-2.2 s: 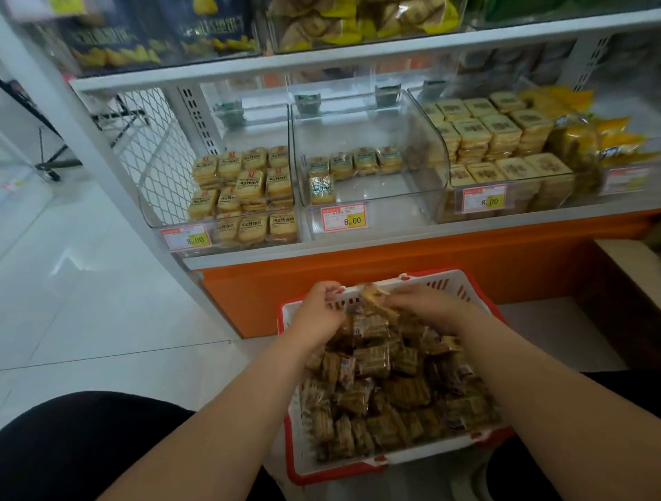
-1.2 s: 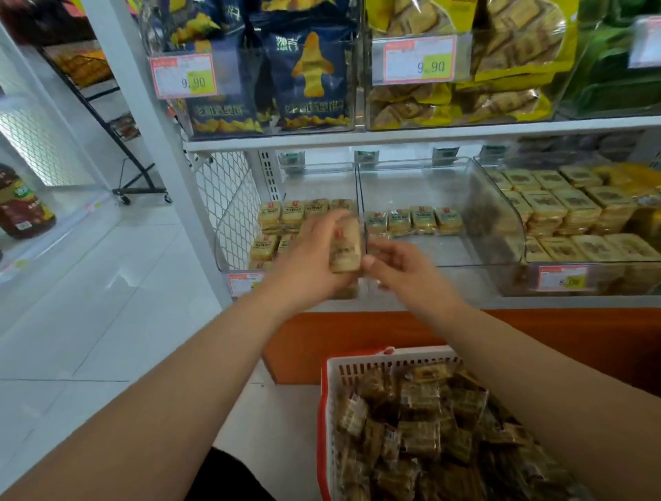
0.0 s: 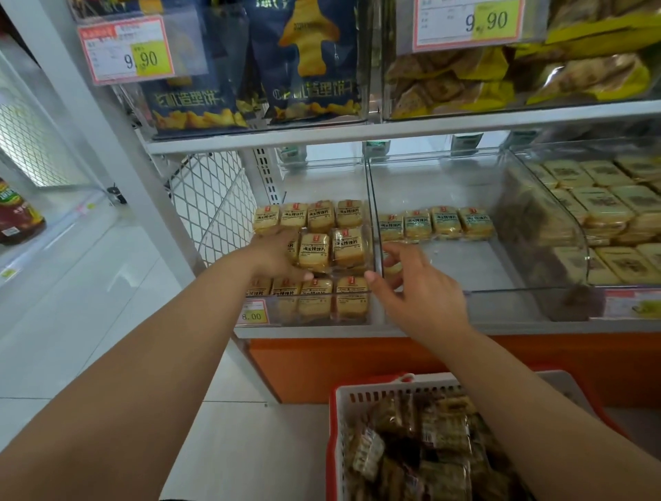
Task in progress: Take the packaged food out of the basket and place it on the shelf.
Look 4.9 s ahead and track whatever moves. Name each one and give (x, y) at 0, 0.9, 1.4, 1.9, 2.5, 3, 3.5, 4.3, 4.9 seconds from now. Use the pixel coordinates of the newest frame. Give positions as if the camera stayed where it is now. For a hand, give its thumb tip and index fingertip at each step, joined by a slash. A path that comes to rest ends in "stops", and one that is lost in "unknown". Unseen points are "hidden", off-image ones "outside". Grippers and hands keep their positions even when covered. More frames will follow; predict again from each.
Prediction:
small wrapped biscuit pack: (348, 245) (348, 245) (348, 245) (348, 245) (343, 242) (349, 243) (312, 239) (314, 246) (316, 247)
left hand: (310, 278)/(300, 227) (327, 258)/(317, 225) (322, 210)/(317, 198) (328, 223)/(329, 199) (326, 268)/(321, 227) (323, 263)/(315, 223) (302, 270)/(296, 226) (304, 265)/(300, 233) (302, 259)/(302, 242)
right hand: (367, 272)/(382, 247) (366, 273)/(383, 244) (367, 270)/(381, 244) (368, 266)/(379, 249) (346, 249)/(340, 233) (347, 268)/(339, 236) (316, 261)/(308, 225) (327, 271)/(312, 226) (335, 265)/(311, 224)

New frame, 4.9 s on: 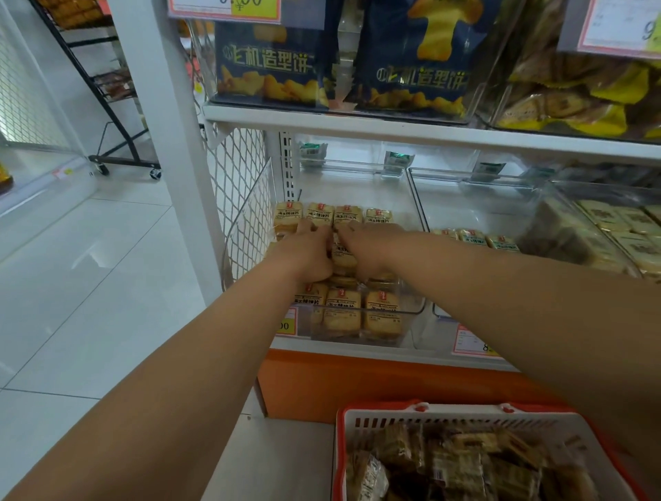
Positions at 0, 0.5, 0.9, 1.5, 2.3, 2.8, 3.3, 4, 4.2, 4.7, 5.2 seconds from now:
small wrapped biscuit pack: hidden hidden hidden hidden outside (439, 442) (328, 254) (277, 245) (275, 249) (281, 250) (281, 250)
left hand: (327, 266)/(327, 247) (348, 277)/(341, 232) (345, 282)/(340, 222) (436, 426)/(440, 404) outside/(455, 492) (447, 399)/(433, 383) (291, 247)/(287, 252) (280, 300)/(268, 273) (284, 299)/(269, 274) (329, 338)/(322, 343) outside
right hand: (363, 277)/(340, 228) (343, 274)/(335, 236) (370, 231)/(365, 206) (495, 489)/(482, 467) (490, 463)/(470, 497) outside/(447, 415) (324, 286)/(342, 244) (266, 268)/(276, 240) (265, 270)/(264, 232) (346, 293)/(339, 274) outside

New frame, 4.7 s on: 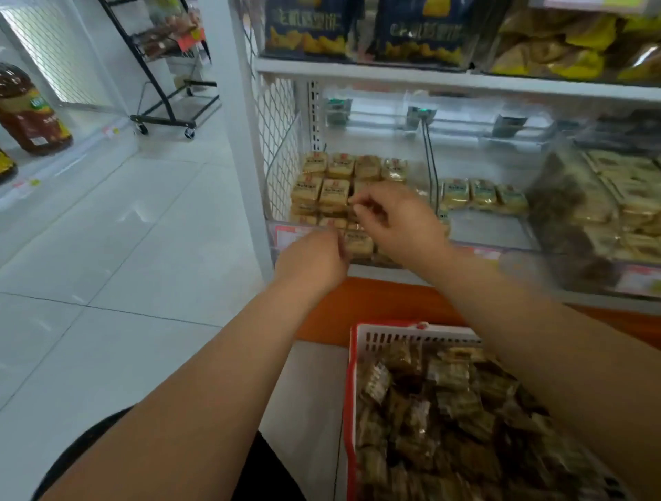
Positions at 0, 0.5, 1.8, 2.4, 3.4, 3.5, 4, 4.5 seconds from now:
small wrapped biscuit pack: hidden hidden (416, 280) (393, 210) (394, 223) stops
small wrapped biscuit pack: hidden hidden hidden hidden hidden hidden (435, 372) (444, 346)
left hand: (343, 248)/(338, 252) (403, 423)/(394, 400) (419, 293)/(414, 233) (372, 220)/(378, 221) (425, 243)/(427, 232) (439, 305)/(441, 295) (420, 365)/(430, 361) (443, 341)/(441, 327)
right hand: (357, 208)/(352, 196) (404, 438)/(400, 390) (398, 316)/(416, 273) (401, 226)/(390, 203) (466, 347)/(453, 342) (465, 373)/(455, 354) (441, 387)/(448, 363) (468, 341)/(444, 353)

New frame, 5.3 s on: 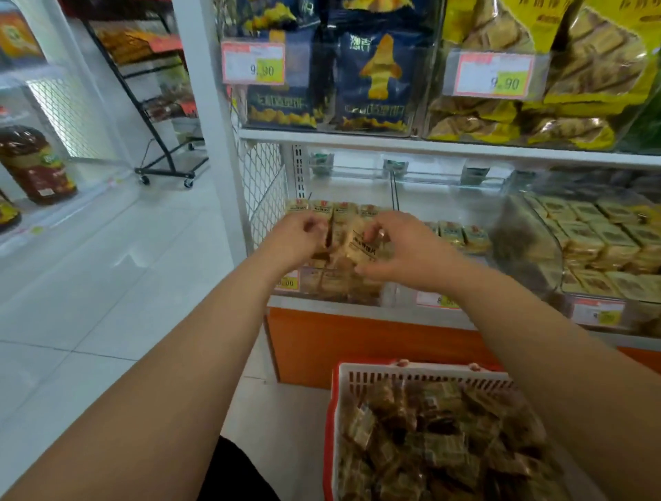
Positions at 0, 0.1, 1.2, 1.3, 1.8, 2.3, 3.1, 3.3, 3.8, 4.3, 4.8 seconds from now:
small wrapped biscuit pack: (357, 244) (341, 231) (340, 263) (334, 262) stops
small wrapped biscuit pack: hidden hidden hidden hidden hidden hidden (425, 397) (406, 368) (347, 269) (301, 249) (320, 259)
left hand: (325, 223)/(331, 225) (299, 220)/(312, 218) (327, 249)/(324, 260) (330, 255)/(327, 267) (424, 443)/(426, 437) outside/(422, 477) (415, 411)/(409, 380) (396, 376)/(380, 359) (328, 246)/(324, 256) (283, 261)/(281, 256) (301, 256)/(299, 268)
right hand: (355, 271)/(364, 243) (333, 250)/(341, 224) (355, 256)/(348, 254) (366, 267)/(359, 264) (435, 479)/(437, 482) outside (430, 400)/(437, 376) (383, 389)/(417, 341) (334, 289)/(355, 260) (289, 262)/(290, 249) (326, 267)/(313, 258)

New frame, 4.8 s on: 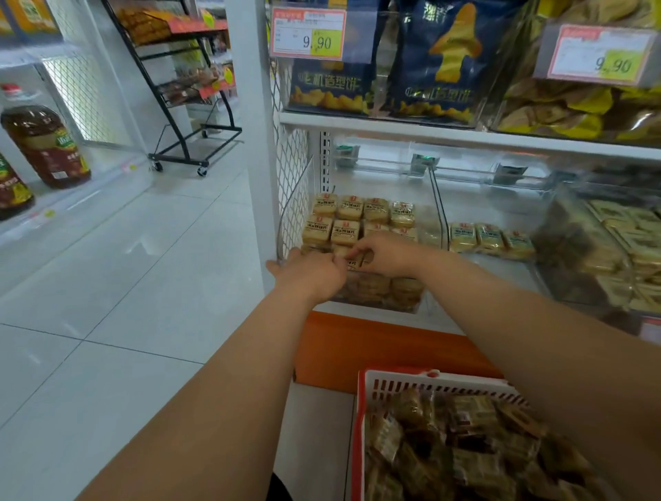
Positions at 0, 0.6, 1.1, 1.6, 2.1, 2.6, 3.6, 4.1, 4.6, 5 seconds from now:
small wrapped biscuit pack: hidden hidden hidden (475, 482) (472, 434) (480, 388) (316, 227) (313, 250) (317, 254) (313, 247)
left hand: (333, 255)/(328, 267) (415, 310)/(414, 292) outside outside/(486, 485) (467, 434)/(467, 431) (477, 392)/(452, 332) (294, 227)/(294, 205) (328, 265)/(300, 264) (335, 272)/(303, 260) (348, 289)/(330, 253)
right hand: (357, 267)/(342, 256) (429, 361)/(419, 351) outside (496, 463)/(491, 479) (525, 440)/(520, 416) (467, 427)/(503, 392) (312, 248)/(320, 225) (313, 267)/(301, 247) (326, 258)/(310, 246) (363, 262)/(353, 254)

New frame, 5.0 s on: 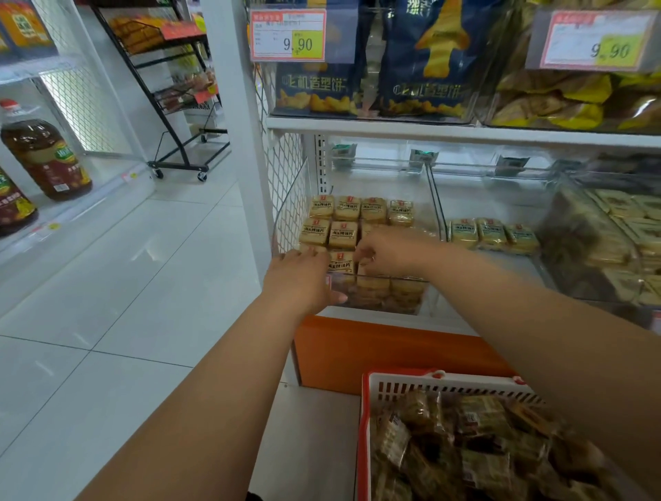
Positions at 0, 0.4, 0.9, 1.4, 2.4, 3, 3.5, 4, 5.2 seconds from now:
small wrapped biscuit pack: hidden hidden hidden hidden hidden hidden outside (490, 445) (394, 192)
left hand: (346, 295)/(327, 258) (352, 296)/(341, 254) (352, 294)/(324, 275) (364, 297)/(351, 267) outside/(436, 500) outside outside/(469, 499) (499, 471)/(473, 441) (402, 210)/(396, 181)
right hand: (361, 265)/(351, 258) (344, 273)/(334, 262) (341, 272)/(336, 256) (370, 276)/(370, 260) outside outside (511, 486)/(500, 495) (512, 433)/(500, 426) (447, 234)/(441, 230)

